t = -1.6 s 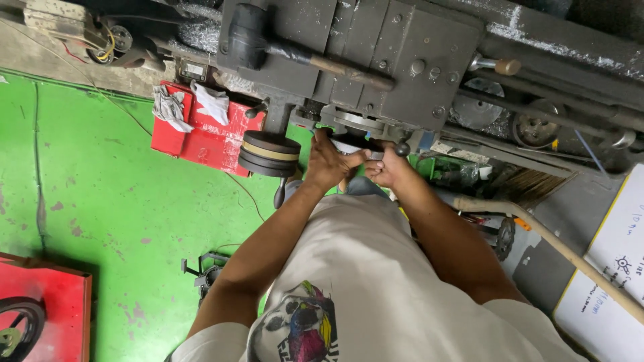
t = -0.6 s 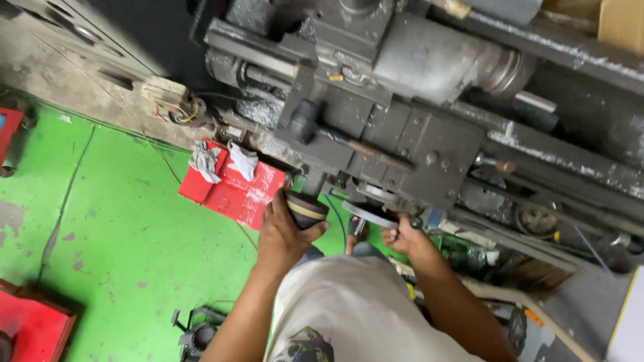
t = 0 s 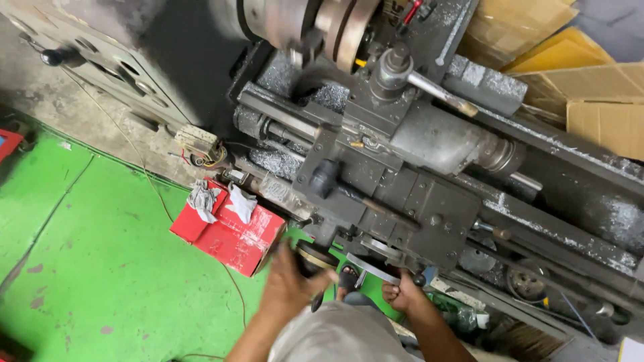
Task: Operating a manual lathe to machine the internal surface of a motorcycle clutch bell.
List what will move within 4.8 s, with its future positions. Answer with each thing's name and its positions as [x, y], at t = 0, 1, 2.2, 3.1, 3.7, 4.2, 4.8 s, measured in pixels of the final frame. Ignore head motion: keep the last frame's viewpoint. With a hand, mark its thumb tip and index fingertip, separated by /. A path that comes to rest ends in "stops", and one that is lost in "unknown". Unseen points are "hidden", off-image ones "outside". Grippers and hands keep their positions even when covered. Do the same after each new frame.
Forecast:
left hand: [327, 267]/[283, 234] [335, 280]/[291, 233] stops

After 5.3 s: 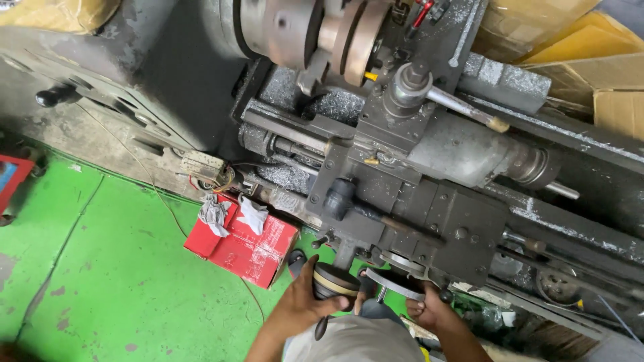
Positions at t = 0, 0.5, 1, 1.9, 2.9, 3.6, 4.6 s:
left hand: [347, 300]/[316, 256] [322, 282]/[337, 270] outside/[415, 326] [422, 301]/[380, 275] [437, 327]/[389, 281] [365, 318]/[319, 273] [362, 314]/[313, 266]
right hand: [418, 282]/[414, 288] [412, 281]/[406, 291] [411, 281]/[410, 287] [405, 286]/[407, 288] [410, 284]/[410, 292] [412, 287]/[414, 292] [412, 290]/[415, 293]

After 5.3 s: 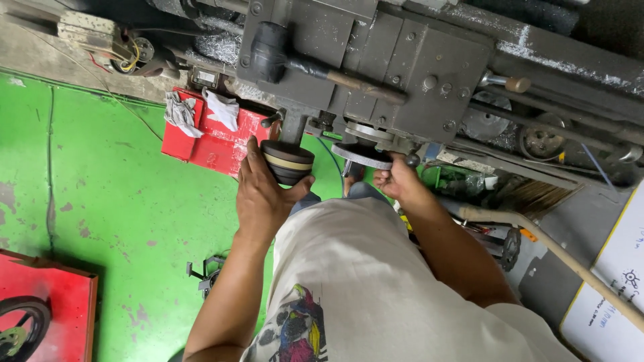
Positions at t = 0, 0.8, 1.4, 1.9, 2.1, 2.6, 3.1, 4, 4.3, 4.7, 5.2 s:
left hand: [314, 183]/[250, 138] [311, 180]/[250, 135] [300, 175]/[265, 131] [237, 150]/[229, 147] [316, 178]/[252, 140] [301, 175]/[245, 133] [306, 174]/[249, 132] stops

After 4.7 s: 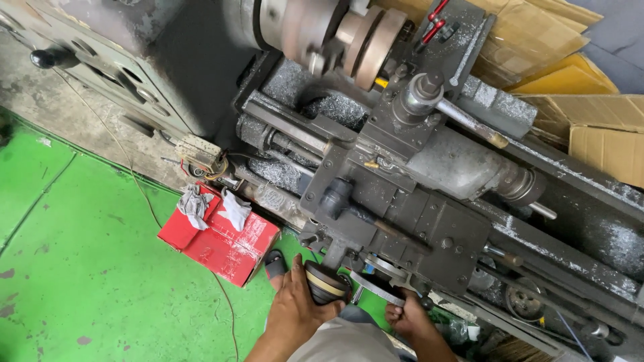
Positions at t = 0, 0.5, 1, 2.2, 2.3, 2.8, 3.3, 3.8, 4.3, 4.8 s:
black handwheel with tan band: [326, 284] [325, 283] [326, 284] [326, 283] [326, 283] [326, 283] [320, 284] [316, 288] stops
left hand: [343, 304]/[298, 255] [344, 305]/[298, 256] [344, 304]/[297, 256] [345, 303]/[296, 255] [344, 303]/[297, 255] [344, 304]/[297, 255] [295, 275]/[326, 277] [323, 294]/[305, 263] [406, 350]/[372, 300] [398, 309]/[361, 277]

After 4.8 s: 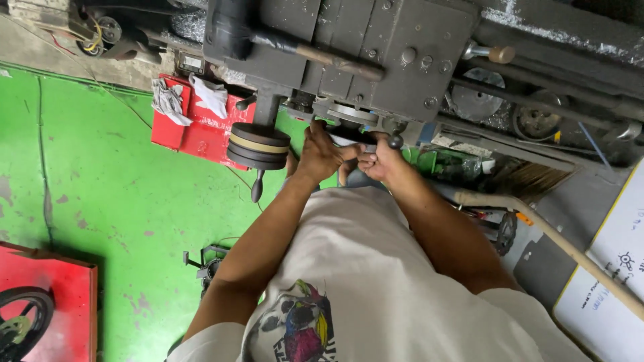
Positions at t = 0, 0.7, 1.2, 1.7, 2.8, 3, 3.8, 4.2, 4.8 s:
left hand: [364, 150]/[326, 127] [368, 151]/[325, 129] [337, 134]/[326, 119] [355, 142]/[324, 118] [369, 142]/[327, 119] [369, 141]/[326, 117] [369, 147]/[325, 122] [369, 164]/[326, 127] [266, 156]/[232, 109]
right hand: [366, 138]/[364, 142] [372, 132]/[367, 143] [385, 154]/[380, 164] [381, 156]/[378, 164] [397, 160]/[387, 168] [377, 141]/[367, 149] [379, 134]/[370, 147] [373, 132]/[366, 140] [376, 133]/[377, 140]

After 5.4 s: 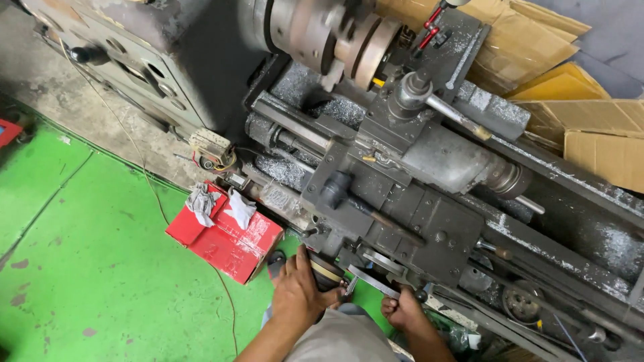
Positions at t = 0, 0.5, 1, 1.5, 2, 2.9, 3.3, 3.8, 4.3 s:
left hand: [348, 295]/[299, 247] [342, 291]/[299, 241] [342, 292]/[299, 240] [341, 293]/[299, 241] [339, 290]/[299, 241] [338, 290]/[299, 242] [338, 291]/[299, 242] [339, 289]/[300, 242] [302, 268]/[314, 255]

